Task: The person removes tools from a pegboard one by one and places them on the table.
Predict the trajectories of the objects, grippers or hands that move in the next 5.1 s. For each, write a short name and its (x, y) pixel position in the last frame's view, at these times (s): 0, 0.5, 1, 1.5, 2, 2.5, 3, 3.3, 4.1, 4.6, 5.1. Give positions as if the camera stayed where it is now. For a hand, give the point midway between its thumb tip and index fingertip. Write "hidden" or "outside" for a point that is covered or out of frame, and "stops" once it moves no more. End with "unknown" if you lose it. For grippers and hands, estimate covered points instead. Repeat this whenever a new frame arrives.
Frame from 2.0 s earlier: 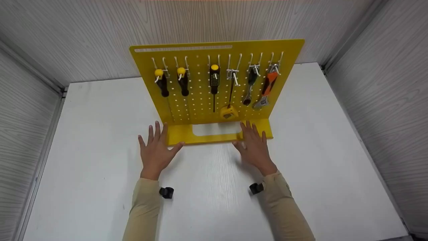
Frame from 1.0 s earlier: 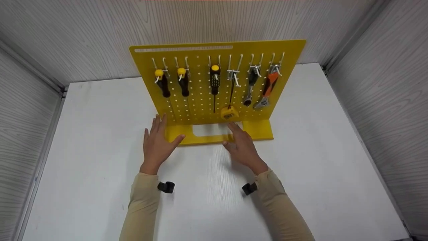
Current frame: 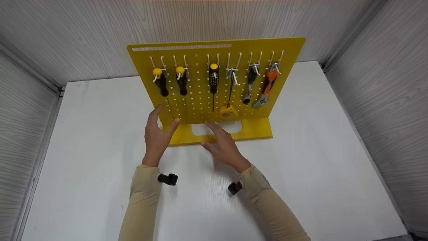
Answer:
black and yellow screwdriver: (165, 94) (165, 94) (165, 94) (167, 95) (170, 98) (173, 98) (172, 99) (172, 99) (171, 100) (171, 101) (170, 104)
left hand: (168, 109) (166, 105) (169, 102) (171, 103) (175, 106) (177, 107) (173, 102) (171, 99) (169, 93) (169, 95) (168, 97)
right hand: (201, 129) (195, 129) (191, 128) (190, 126) (188, 128) (187, 129) (186, 130) (186, 130) (187, 134) stops

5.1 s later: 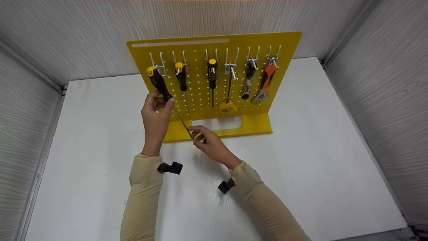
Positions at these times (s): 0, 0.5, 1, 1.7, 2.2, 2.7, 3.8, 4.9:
black and yellow screwdriver: (169, 100) (169, 101) (169, 102) (169, 104) (168, 110) (169, 115) (173, 123) (179, 131)
left hand: (168, 93) (166, 94) (166, 95) (165, 98) (161, 101) (156, 108) (153, 118) (156, 130)
right hand: (187, 132) (186, 133) (186, 133) (190, 133) (195, 132) (202, 129) (217, 124) (222, 125)

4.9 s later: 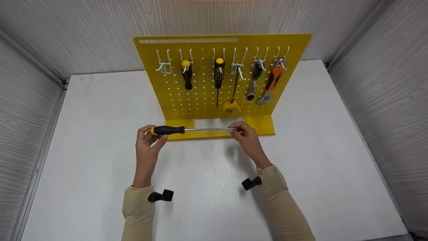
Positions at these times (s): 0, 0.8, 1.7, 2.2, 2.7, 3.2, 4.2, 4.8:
black and yellow screwdriver: (183, 130) (185, 139) (185, 145) (185, 147) stops
left hand: (160, 128) (163, 137) (163, 144) (164, 145) stops
right hand: (226, 125) (226, 133) (224, 140) (224, 142) stops

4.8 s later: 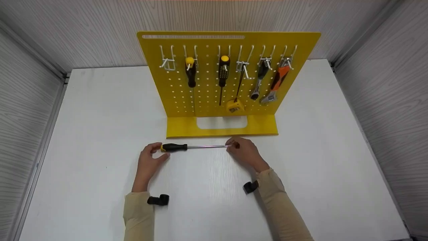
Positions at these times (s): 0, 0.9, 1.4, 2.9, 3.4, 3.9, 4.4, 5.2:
left hand: (163, 145) (162, 145) (163, 139) (175, 109) (181, 101) (188, 95) (194, 96) (201, 102)
right hand: (224, 144) (227, 141) (226, 137) (221, 124) (217, 124) (215, 124) (212, 124) (205, 124)

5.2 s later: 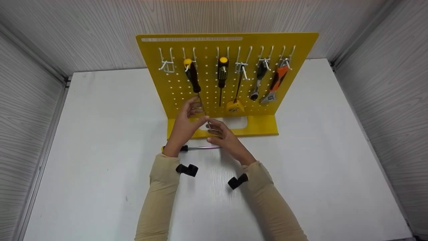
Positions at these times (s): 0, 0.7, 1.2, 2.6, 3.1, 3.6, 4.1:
black and yellow screwdriver: (197, 91) (198, 92) (198, 92) (194, 95) (194, 96) (194, 98) (195, 100)
left hand: (201, 103) (196, 94) (194, 88) (193, 87) (193, 88) (193, 90) (193, 93)
right hand: (205, 125) (207, 128) (207, 128) (205, 133) (203, 135) (203, 139) (205, 138)

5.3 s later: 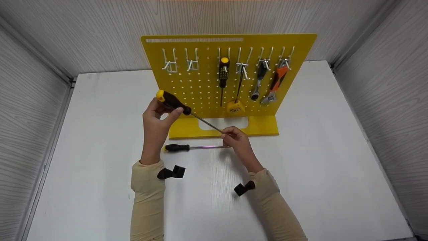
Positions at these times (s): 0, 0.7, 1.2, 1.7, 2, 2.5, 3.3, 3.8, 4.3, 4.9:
black and yellow screwdriver: (189, 111) (185, 123) (184, 132) (184, 139) (186, 145) (186, 150) (187, 155) stops
left hand: (175, 101) (168, 115) (164, 127) (162, 137) (165, 143) (165, 149) (166, 154) stops
right hand: (219, 131) (224, 133) (226, 135) (226, 138) (227, 141) (227, 145) (228, 150) stops

